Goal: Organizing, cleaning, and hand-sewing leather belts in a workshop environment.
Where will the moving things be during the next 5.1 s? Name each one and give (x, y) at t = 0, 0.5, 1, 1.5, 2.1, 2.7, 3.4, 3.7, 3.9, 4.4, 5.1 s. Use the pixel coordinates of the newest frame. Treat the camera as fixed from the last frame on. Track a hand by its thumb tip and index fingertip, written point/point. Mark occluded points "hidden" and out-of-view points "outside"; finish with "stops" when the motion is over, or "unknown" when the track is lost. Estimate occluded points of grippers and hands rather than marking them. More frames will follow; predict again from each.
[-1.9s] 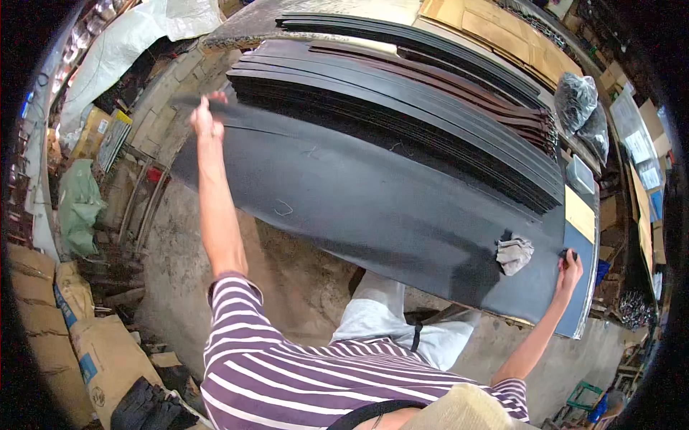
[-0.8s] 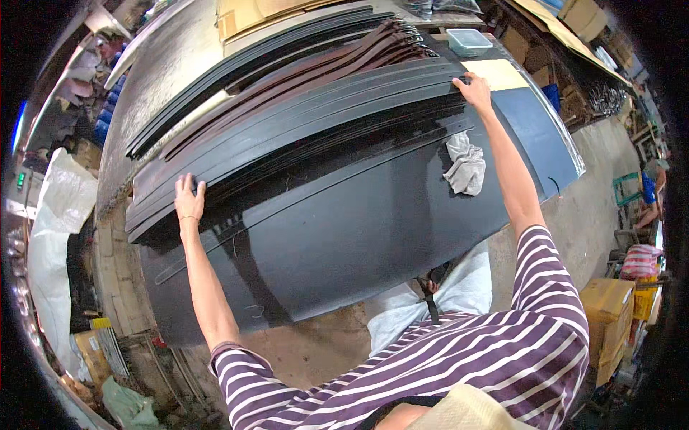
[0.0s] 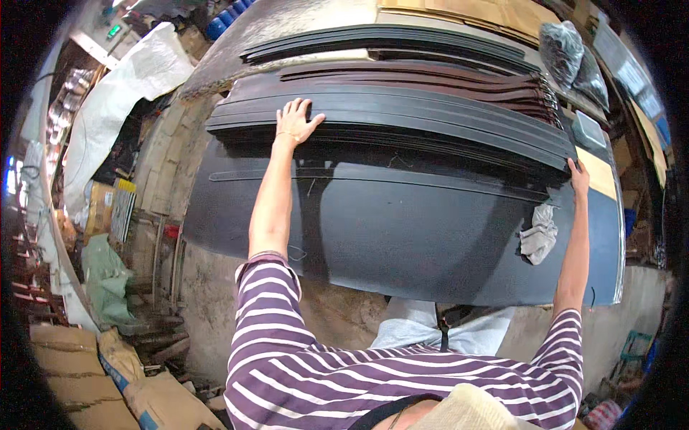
black leather belt strip: (396, 116) (396, 116) (380, 116) (443, 95) (409, 78) (408, 98) (394, 98) (389, 98) (391, 99) stops
left hand: (323, 117)/(308, 100) (324, 118)/(308, 101) (317, 122)/(300, 106) (405, 102)/(409, 88) (240, 75)/(228, 58) (292, 90)/(272, 86) (298, 95)/(277, 93) (300, 95)/(283, 93) (298, 95)/(283, 94) (298, 93)/(278, 91) (283, 120)/(273, 129)
right hand: (568, 157)/(575, 156) (573, 156)/(577, 150) (567, 149)/(572, 150) (619, 94)/(613, 89) (588, 135)/(586, 137) (566, 142)/(574, 147) (573, 147)/(581, 145) (567, 141)/(577, 147) (566, 140)/(577, 147) (565, 139)/(574, 148) (568, 161)/(576, 168)

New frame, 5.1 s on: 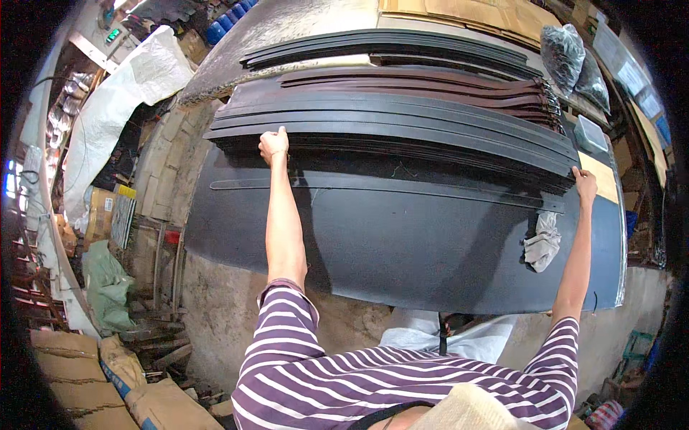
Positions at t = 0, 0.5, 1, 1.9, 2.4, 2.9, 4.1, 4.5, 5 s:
black leather belt strip: (398, 134) (386, 129) (390, 131) (397, 127) (403, 132) (407, 132) (437, 133) stops
left hand: (284, 126)/(274, 136) (279, 122)/(278, 131) (271, 119)/(264, 121) (237, 112)/(235, 112) (247, 112)/(232, 111) (296, 121)/(269, 112) (382, 116)/(372, 97) (374, 116)/(369, 99) (372, 114)/(368, 97)
right hand: (573, 165)/(581, 172) (584, 161)/(591, 165) (581, 162)/(585, 161) (573, 159)/(577, 154) (576, 167)/(582, 161) (579, 167)/(586, 162) (566, 152)/(573, 149) (562, 152)/(567, 148) (570, 157)/(572, 155)

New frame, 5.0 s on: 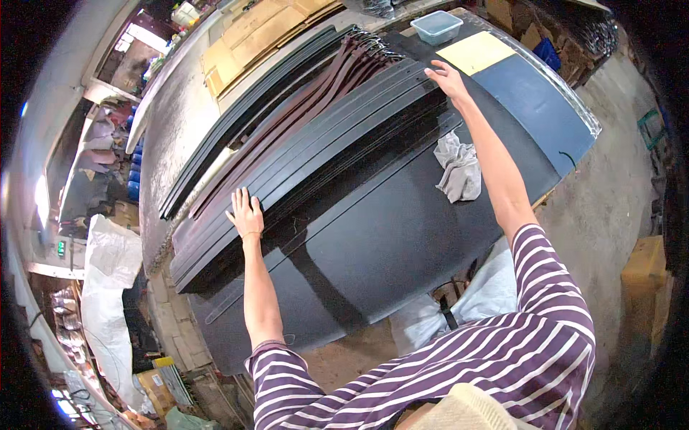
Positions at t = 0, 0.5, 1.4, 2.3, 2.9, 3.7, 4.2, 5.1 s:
black leather belt with punched holes: (318, 224) (318, 224) (318, 224) (318, 224) (318, 224) (318, 224) (318, 224) (394, 204)
grey cloth rag: (458, 169) (458, 169) (458, 169) (477, 183) (395, 200) (227, 352) (251, 344) (251, 344)
curved green incense stick with glowing tip: (567, 158) (567, 158) (567, 158) (573, 151) (432, 164) (422, 181) (434, 177) (531, 217)
left hand: (254, 198)/(243, 187) (272, 199)/(260, 188) (455, 203)/(435, 175) (480, 186)/(479, 176) (399, 210)/(388, 194) (244, 346)/(237, 345) (258, 310)/(241, 311) (395, 209)/(386, 195)
right hand: (425, 70)/(429, 65) (466, 187)/(466, 170) (563, 138)/(562, 128) (572, 141)/(573, 137) (432, 140)/(431, 134) (434, 150)/(433, 146) (439, 147)/(436, 142) (530, 212)/(529, 205)

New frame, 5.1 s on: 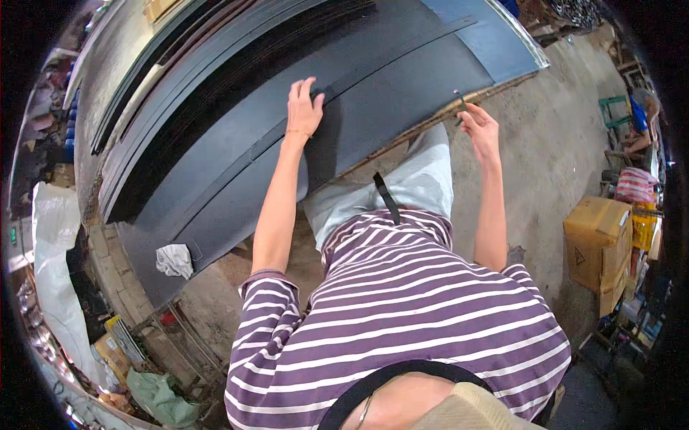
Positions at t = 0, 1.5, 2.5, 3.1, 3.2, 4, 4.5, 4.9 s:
black leather belt with punched holes: (319, 100) (339, 104) (339, 104) (339, 104) (339, 104) (334, 109) (335, 139) (335, 139)
grey cloth rag: (174, 260) (239, 199) (238, 97) (229, 124) stops
curved green incense stick with glowing tip: (462, 101) (469, 126) (519, 154) (378, 81) (370, 79) (355, 57) (362, 88) (369, 87)
left hand: (316, 96)/(308, 81) (261, 198)/(245, 188) (270, 97)/(252, 94) (278, 148)/(277, 151) (223, 178)/(228, 180) (318, 116)/(312, 112) (310, 151)/(302, 145) (307, 146)/(308, 145)
right hand: (464, 111)/(463, 105) (464, 129)/(468, 122) (513, 161)/(517, 157) (387, 92)/(387, 82) (378, 89)/(377, 80) (364, 64)/(363, 56) (373, 96)/(371, 88) (375, 92)/(373, 85)

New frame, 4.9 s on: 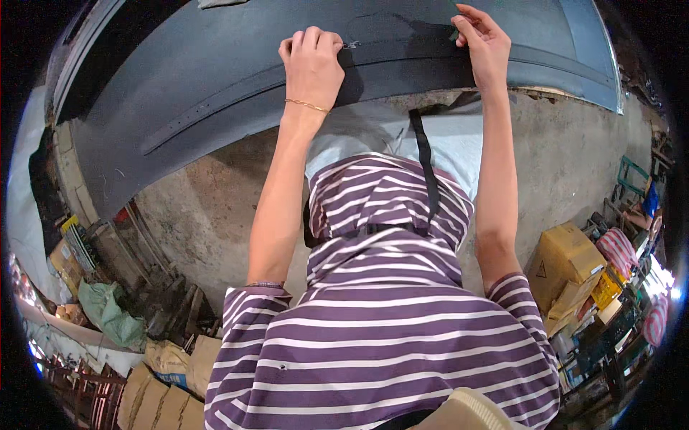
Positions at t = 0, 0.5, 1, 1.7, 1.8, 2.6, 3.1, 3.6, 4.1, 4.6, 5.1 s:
curved green incense stick with glowing tip: (454, 6) (463, 13) (458, 3) outside outside outside outside outside outside outside (413, 1)
left hand: (334, 42)/(336, 40) (365, 36)/(349, 22) (356, 42)/(347, 33) (331, 19)/(326, 19) (342, 28)/(337, 26) (359, 27)/(351, 27) (359, 30)/(349, 22) (352, 22)/(349, 26) (361, 53)/(362, 54) (369, 55)/(360, 49) (355, 30)/(347, 31)
right hand: (457, 16)/(457, 7) (461, 11)/(463, 2) (461, 12)/(462, 3) (460, 12)/(460, 3) (461, 13)/(461, 3) (460, 13)/(460, 1) (460, 14)/(460, 2) (461, 14)/(460, 1) (463, 16)/(461, 4) (428, 10)/outside (422, 10)/(420, 2)

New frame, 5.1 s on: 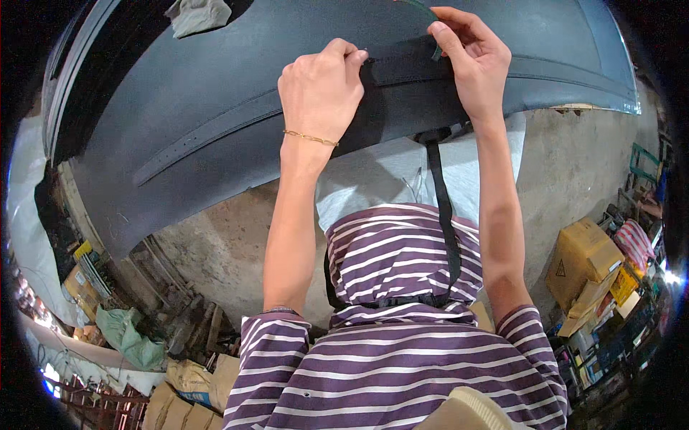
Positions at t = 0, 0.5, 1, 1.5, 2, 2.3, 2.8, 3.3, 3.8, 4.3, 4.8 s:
curved green incense stick with glowing tip: (425, 10) (403, 47) (425, 22) (405, 41) (417, 29) (414, 33) (403, 41) (412, 29) (398, 48) (395, 54) (395, 53)
left hand: (360, 51)/(350, 52) (350, 57)/(339, 54) (368, 61)/(360, 52) (327, 37)/(322, 39) (357, 58)/(366, 36) (355, 59)/(351, 52) (352, 62)/(347, 55) (355, 56)/(352, 50) (355, 63)/(352, 58) unknown
right hand: (437, 22)/(433, 11) (422, 52)/(413, 47) (440, 33)/(434, 24) (424, 46)/(416, 43) (434, 39)/(426, 32) (431, 38)/(425, 34) (419, 47)/(412, 40) (429, 38)/(422, 30) (412, 54)/(407, 43) stops

